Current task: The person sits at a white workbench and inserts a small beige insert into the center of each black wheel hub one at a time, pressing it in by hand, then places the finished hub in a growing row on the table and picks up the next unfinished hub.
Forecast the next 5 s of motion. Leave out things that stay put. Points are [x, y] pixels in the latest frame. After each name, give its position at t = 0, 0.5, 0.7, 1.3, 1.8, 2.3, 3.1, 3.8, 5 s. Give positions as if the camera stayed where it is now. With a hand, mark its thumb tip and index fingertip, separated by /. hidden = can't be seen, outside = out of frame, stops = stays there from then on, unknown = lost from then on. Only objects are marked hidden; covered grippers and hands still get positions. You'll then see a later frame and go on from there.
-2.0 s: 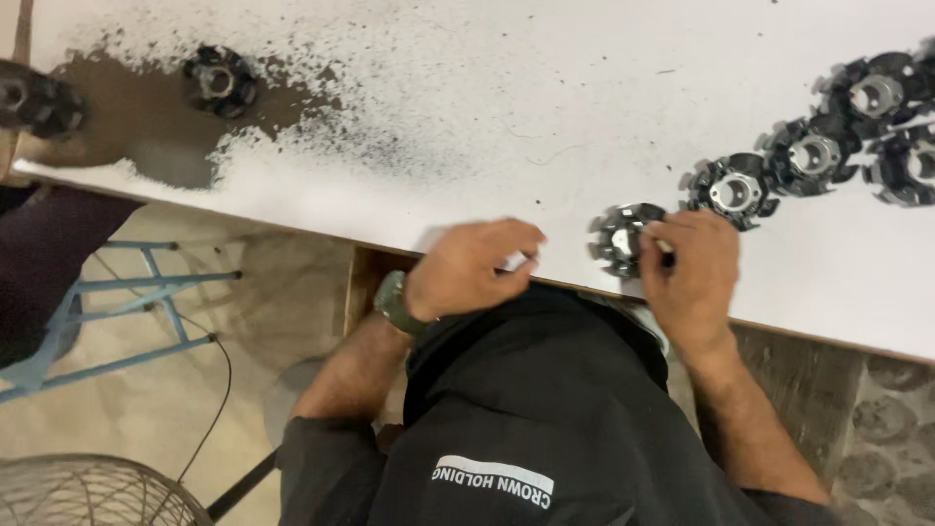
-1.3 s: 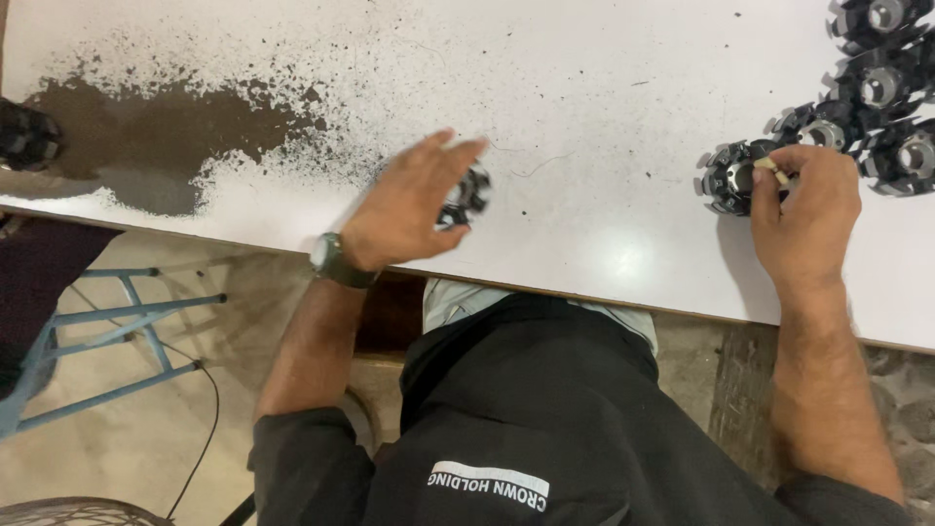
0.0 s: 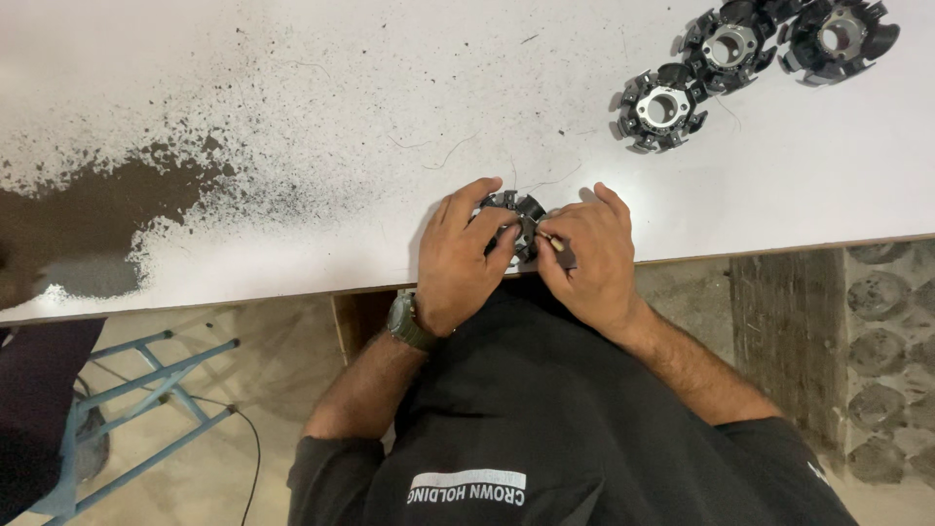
small blade tool with beige handle: [552, 240] [546, 237] [547, 236] [549, 245] [557, 235] [555, 224] [546, 240] [537, 233] [574, 209]
black hub with silver center: [510, 228] [511, 228] [515, 227] [514, 229] [509, 234] [509, 233] [519, 237] [529, 240] [573, 120]
black hub with silver center: hidden hidden hidden hidden hidden hidden [73, 170] [73, 170] [337, 123]
left hand: [510, 231]/[508, 216] [519, 230]/[512, 221] [514, 228]/[507, 226] [512, 232]/[504, 230] [508, 228]/[496, 211] [506, 232]/[503, 218] [498, 232]/[496, 221] [508, 247]/[506, 235] [412, 157]/[319, 52]
right hand: [542, 239]/[547, 226] [538, 238]/[542, 224] [539, 237]/[542, 225] [537, 241]/[539, 230] [545, 231]/[549, 220] [543, 223]/[546, 211] [534, 241]/[538, 229] [532, 238]/[535, 230] [575, 219]/[585, 201]

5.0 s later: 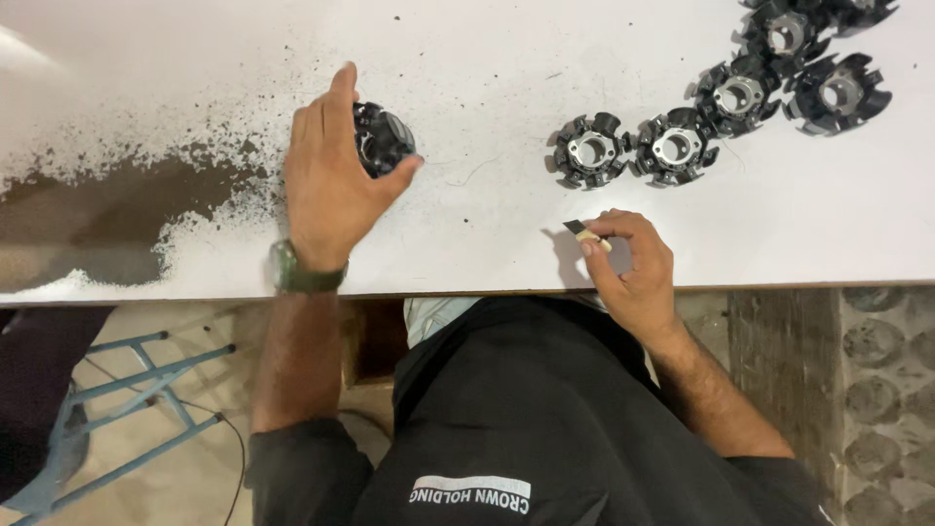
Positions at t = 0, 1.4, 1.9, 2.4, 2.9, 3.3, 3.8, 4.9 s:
small blade tool with beige handle: [586, 234] [543, 258] [547, 260] [542, 258] [552, 251] [548, 250] [543, 258] [540, 256]
black hub with silver center: [377, 137] [509, 243] [511, 242] [510, 245] [508, 248] stops
left hand: [440, 174]/[367, 74] [514, 253]/[511, 239] [511, 247]/[504, 243] [506, 245]/[498, 237] [503, 230]/[504, 215] [498, 245]/[506, 230] [502, 238]/[501, 228] [496, 246]/[492, 236]
right hand: [586, 243]/[596, 227] [535, 258]/[536, 244] [536, 259]/[539, 245] [535, 257]/[535, 246] [541, 251]/[543, 238] [538, 249]/[541, 235] [534, 260]/[535, 246] [531, 257]/[531, 248]

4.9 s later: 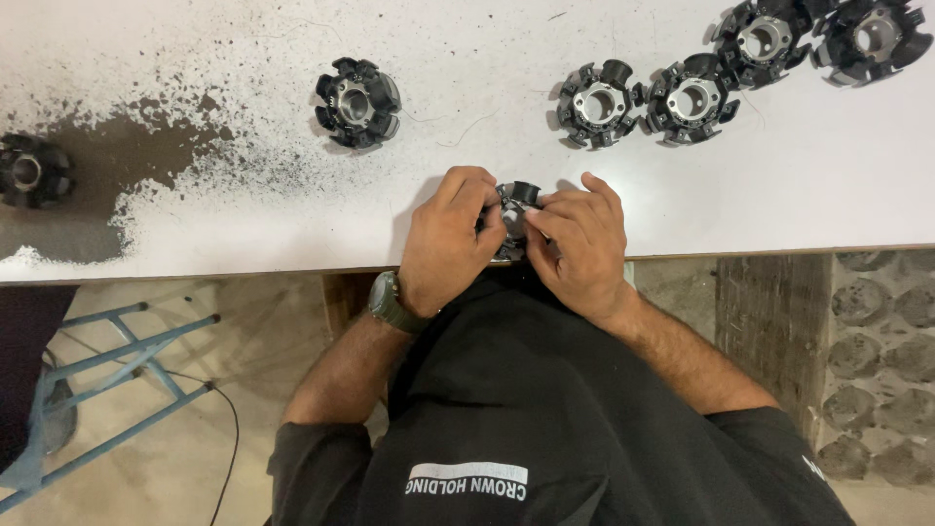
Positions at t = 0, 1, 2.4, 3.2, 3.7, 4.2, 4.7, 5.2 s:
small blade tool with beige handle: [541, 222] [649, 125] [540, 225] [537, 225] [528, 221] [550, 217] [546, 214] [542, 207]
black hub with silver center: [510, 221] [620, 147] [625, 135] stops
black hub with silver center: [355, 102] [359, 99] [505, 211] [506, 210] [506, 210] [502, 215] [501, 214] [508, 217]
left hand: [492, 211]/[488, 200] [418, 147]/[375, 14] [512, 218]/[505, 208] [506, 213]/[496, 212] [506, 213]/[496, 211] [498, 211]/[496, 182] [491, 205]/[492, 183] [497, 217]/[501, 198]
right hand: [530, 222]/[531, 213] [645, 126]/[653, 119] [533, 223]/[535, 210] [531, 224]/[529, 214] [528, 222]/[524, 213] [538, 215]/[539, 205] [534, 212]/[537, 202] [533, 208]/[535, 198]

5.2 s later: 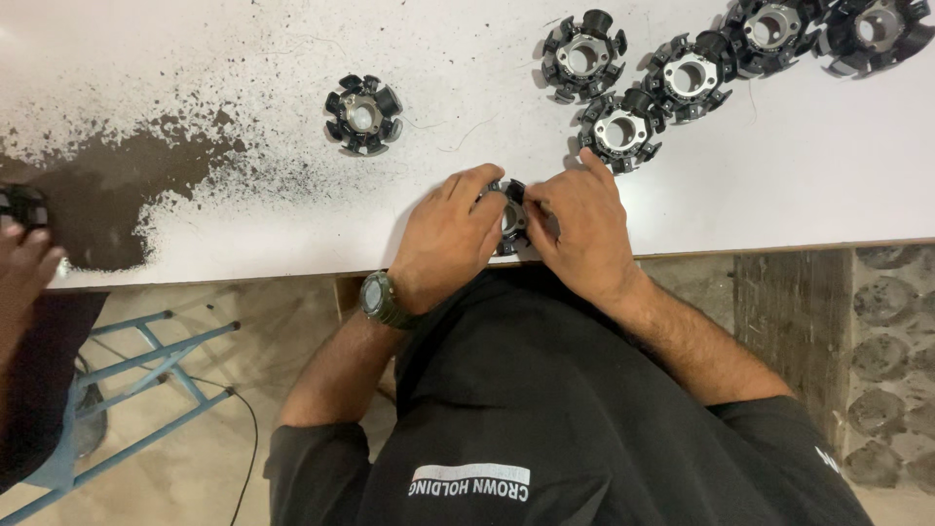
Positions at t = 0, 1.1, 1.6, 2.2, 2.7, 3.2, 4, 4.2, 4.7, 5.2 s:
small blade tool with beige handle: [541, 206] hidden [604, 151] [548, 203] [531, 212] stops
black hub with silver center: [507, 216] [498, 219] [569, 168] [614, 64] stops
black hub with silver center: [362, 114] [362, 114] [375, 119] [495, 189] [490, 199] [495, 202] stops
left hand: [496, 217]/[500, 198] [483, 222]/[480, 207] [430, 149]/[350, 52] [504, 210]/[493, 187] [491, 206]/[487, 195] [497, 199]/[490, 195] [495, 200]/[490, 187] [492, 200]/[490, 188] [497, 198]/[493, 192] [496, 202]/[489, 197]
right hand: [532, 207]/[532, 197] [520, 218]/[516, 208] [596, 149]/[601, 136] [550, 207]/[559, 190] [522, 212]/[517, 194] stops

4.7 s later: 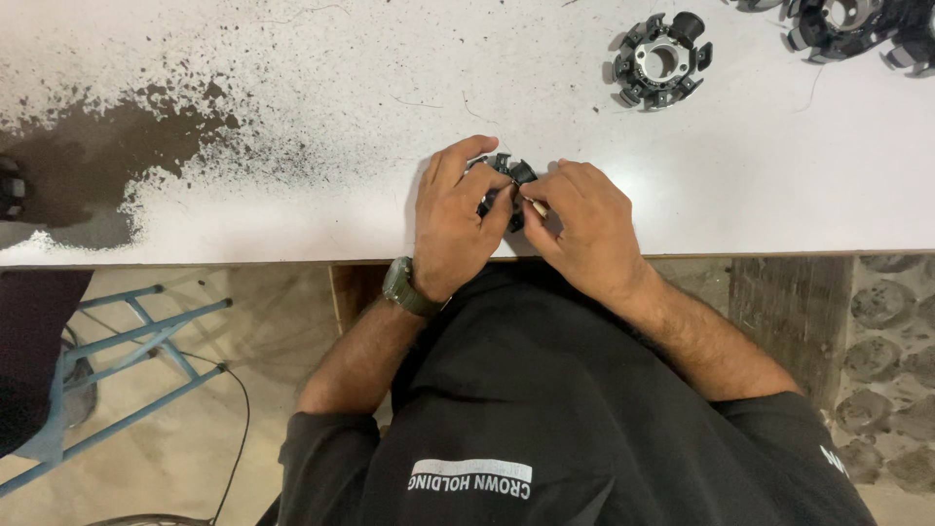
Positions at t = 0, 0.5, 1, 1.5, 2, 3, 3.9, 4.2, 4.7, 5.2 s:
small blade tool with beige handle: [536, 206] [536, 209] [543, 208] [546, 203] [543, 215] [538, 220] [663, 169] [701, 95] [565, 199] [585, 191]
black hub with silver center: [501, 191] [506, 192] [498, 199] [500, 201] [507, 205] [510, 209] [632, 166] [710, 87] [719, 86] [719, 86]
black hub with silver center: hidden hidden [317, 7] [317, 7] [317, 7] [317, 7] [317, 7] [329, 12] [369, 71] [533, 198]
black hub with silver center: hidden hidden [333, 31] [333, 31] [333, 31] [333, 31] [333, 31] [345, 26] [354, 43] [364, 61]
black hub with silver center: hidden hidden [347, 49] [347, 49] [347, 49] [347, 49] [347, 49] [356, 43] [363, 67] [372, 92]
left hand: [505, 192]/[501, 186] [503, 196]/[497, 190] [492, 188]/[484, 169] [491, 192]/[491, 180] [496, 189]/[495, 177] [488, 201]/[485, 187] [397, 85]/outside [349, 81]/outside [413, 137]/outside [541, 229]/[532, 169]
right hand: [527, 208]/[532, 192] [525, 207]/[528, 194] [532, 202]/[537, 190] [533, 200]/[539, 189] [528, 211]/[532, 199] [524, 210]/[526, 202] [645, 158]/[654, 152] [698, 106]/[706, 99] [564, 209]/[573, 191] [582, 199]/[595, 182]

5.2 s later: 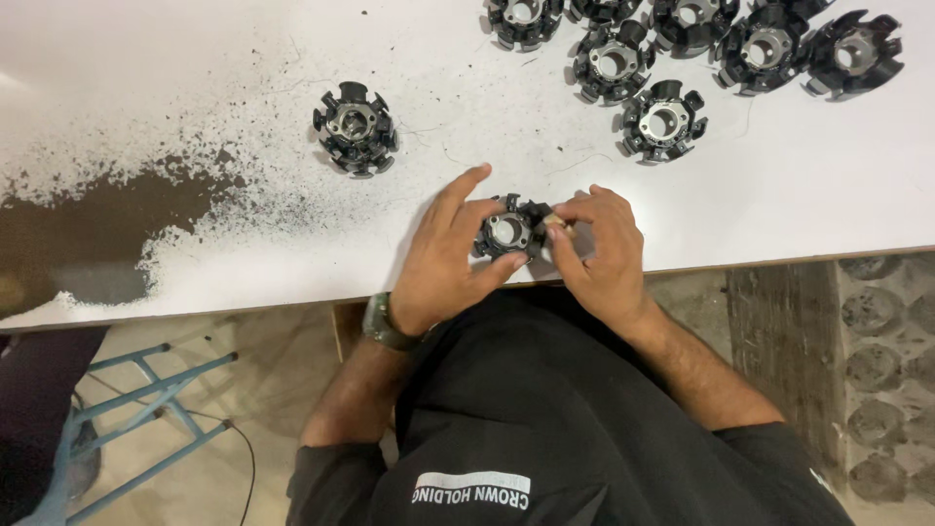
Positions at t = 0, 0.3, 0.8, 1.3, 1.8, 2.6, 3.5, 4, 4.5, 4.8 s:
small blade tool with beige handle: [555, 221] [552, 223] [558, 238] [544, 243] [544, 242] [540, 245] [555, 233] [554, 228] [550, 225] [547, 245]
left hand: [519, 258]/[505, 205] [495, 243]/[485, 232] [516, 245]/[512, 222] [507, 236]/[503, 224] [515, 230]/[507, 228] [510, 234]/[503, 234] [508, 231]/[501, 211] [500, 234]/[498, 225] [506, 236]/[502, 227] [499, 224]/[501, 212]
right hand: [554, 227]/[563, 212] [536, 226]/[541, 209] [546, 240]/[553, 225] [536, 244]/[539, 230] [537, 243]/[538, 231] [532, 240]/[531, 232] [542, 231]/[546, 222] [539, 229]/[544, 218] [537, 228]/[541, 216] [534, 244]/[537, 233]

